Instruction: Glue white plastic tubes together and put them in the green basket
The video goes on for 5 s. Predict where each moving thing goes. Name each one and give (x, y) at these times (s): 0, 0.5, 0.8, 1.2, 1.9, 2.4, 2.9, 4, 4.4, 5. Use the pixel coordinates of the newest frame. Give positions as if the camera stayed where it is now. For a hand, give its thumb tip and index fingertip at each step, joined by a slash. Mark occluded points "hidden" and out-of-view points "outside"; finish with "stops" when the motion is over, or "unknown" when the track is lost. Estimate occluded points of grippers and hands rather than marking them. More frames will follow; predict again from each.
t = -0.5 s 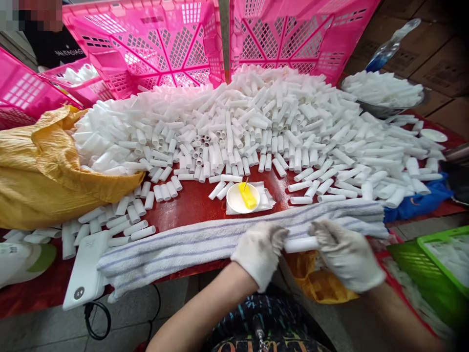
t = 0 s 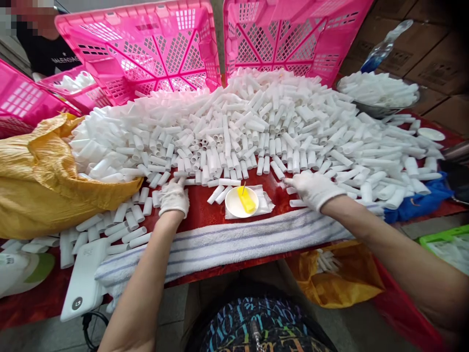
white plastic tube: hidden (276, 188) (253, 196) (255, 203) (258, 205) (267, 206) (271, 200) hidden hidden hidden
short white plastic tube: hidden hidden hidden (187, 205) (215, 210) (226, 211) (235, 209) hidden hidden hidden
short white plastic tube: hidden (191, 201) (191, 201) (191, 201) (191, 201) (191, 201) (191, 201) (197, 204) (202, 206) (233, 217)
white plastic tube: hidden hidden hidden hidden hidden hidden hidden hidden (305, 177) (259, 188)
left hand: (185, 190)/(184, 178) (199, 207)/(190, 192) (196, 203)/(194, 195) (191, 204)/(187, 202) (225, 208)/(215, 205) (236, 211)/(231, 205) (245, 212)/(241, 202) (188, 207)/(201, 202) (209, 208)/(207, 204) (237, 223)/(237, 218)
right hand: (293, 191)/(286, 185) (274, 187)/(274, 179) (256, 194)/(254, 191) (258, 199)/(253, 202) (260, 206)/(258, 199) (266, 207)/(270, 202) (271, 184)/(279, 193) unknown

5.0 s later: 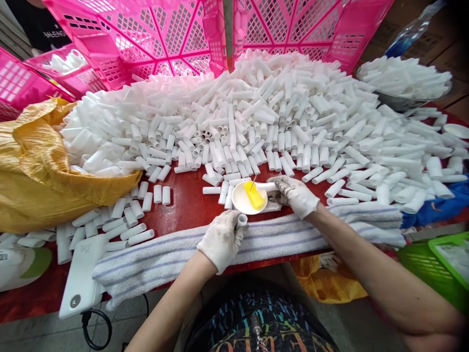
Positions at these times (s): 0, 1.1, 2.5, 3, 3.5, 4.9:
short white plastic tube: (241, 221) (220, 210) (256, 247) hidden hidden hidden
white plastic tube: (267, 187) (256, 206) (271, 236) hidden hidden hidden
short white plastic tube: hidden hidden hidden hidden (207, 189) (219, 208)
left hand: (242, 224)/(242, 218) (228, 207)/(228, 202) (255, 222)/(255, 246) (252, 220)/(255, 217) (213, 195)/(212, 188) (225, 205)/(223, 204)
right hand: (270, 183)/(270, 183) (260, 206)/(256, 202) (276, 233)/(281, 238) unknown

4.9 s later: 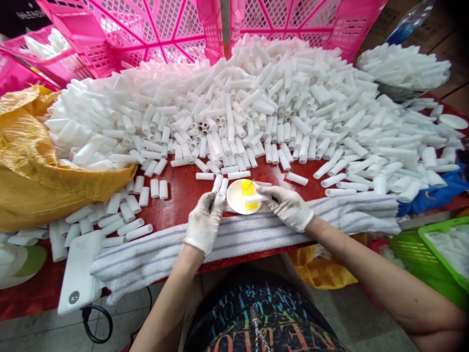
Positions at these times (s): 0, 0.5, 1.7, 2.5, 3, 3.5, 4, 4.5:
short white plastic tube: (218, 200) (223, 215) (262, 236) (284, 245) hidden hidden hidden hidden
white plastic tube: (256, 198) (254, 211) (282, 233) (299, 251) hidden hidden hidden hidden
short white plastic tube: (204, 176) (204, 176) (204, 176) (204, 176) (205, 176) (202, 186) (216, 201) (221, 204)
white plastic tube: hidden hidden hidden hidden hidden (312, 166) (256, 193) hidden
left hand: (224, 197)/(222, 196) (235, 213)/(227, 203) (264, 231)/(262, 235) (287, 229)/(289, 246) (202, 180)/(208, 171) (205, 187)/(204, 181) (219, 195)/(212, 188) (231, 207)/(226, 198)
right hand: (261, 200)/(257, 192) (262, 210)/(263, 206) (284, 226)/(283, 227) (301, 234)/(294, 248) unknown

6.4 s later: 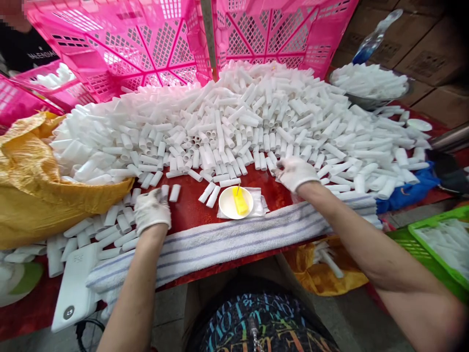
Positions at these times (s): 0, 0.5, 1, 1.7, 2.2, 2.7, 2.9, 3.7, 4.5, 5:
short white plastic tube: (163, 193) (196, 195) (187, 200) (216, 210) (222, 224) (215, 215) (208, 208) (211, 214) (253, 248) hidden
white plastic tube: hidden hidden (244, 200) (247, 205) (248, 201) (251, 199) (247, 201) hidden (265, 246) hidden
left hand: (168, 193)/(161, 191) (200, 197)/(199, 189) (195, 200)/(189, 192) (225, 212)/(221, 204) (232, 225)/(230, 208) (227, 216)/(224, 206) (217, 207)/(215, 201) (225, 214)/(219, 207) (252, 224)/(253, 248) (181, 198)/(180, 192)

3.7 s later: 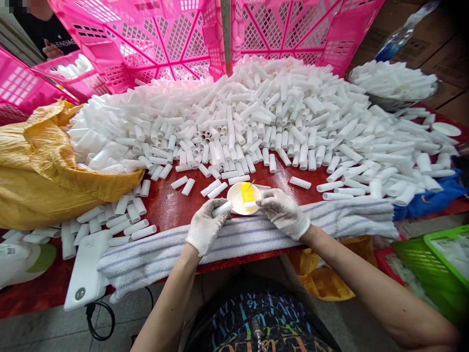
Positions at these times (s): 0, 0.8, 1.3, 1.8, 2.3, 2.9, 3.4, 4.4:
short white plastic tube: (222, 208) (262, 242) hidden hidden hidden hidden hidden hidden
short white plastic tube: (188, 186) (188, 186) (187, 187) (199, 191) (206, 185) (253, 194) (219, 193) (179, 207)
white plastic tube: hidden hidden hidden hidden (238, 159) (279, 194) (256, 196) (256, 204)
left hand: (234, 209)/(227, 202) (261, 221)/(261, 246) (189, 191)/(188, 185) (201, 193)/(201, 186) (216, 183)/(212, 176) (261, 203)/(258, 189) (220, 198)/(218, 189) (183, 206)/(184, 204)

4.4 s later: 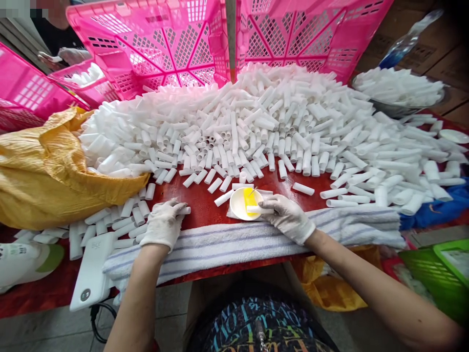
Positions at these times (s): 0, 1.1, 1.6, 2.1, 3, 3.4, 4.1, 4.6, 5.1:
short white plastic tube: (182, 210) (271, 244) (291, 254) hidden hidden hidden hidden hidden hidden
white plastic tube: (259, 209) (282, 245) (303, 255) hidden hidden hidden hidden hidden hidden
short white plastic tube: hidden hidden hidden hidden (220, 202) (222, 209) (222, 206) (223, 210) (255, 223)
white plastic tube: hidden hidden hidden hidden (256, 200) (256, 204) (258, 204) (263, 210) (277, 219)
left hand: (186, 210)/(187, 208) (271, 225)/(270, 252) (293, 239)/(295, 260) (219, 184)/(218, 178) (222, 203)/(218, 195) (227, 211)/(228, 203) (229, 205)/(228, 201) (233, 210)/(226, 203) (263, 223)/(259, 217)
right hand: (260, 206)/(254, 201) (283, 235)/(288, 250) (311, 241)/(306, 254) (260, 222)/(248, 220) (261, 195)/(260, 193) (260, 207)/(257, 198) (258, 209)/(256, 199) (263, 212)/(267, 208) (283, 212)/(280, 214)

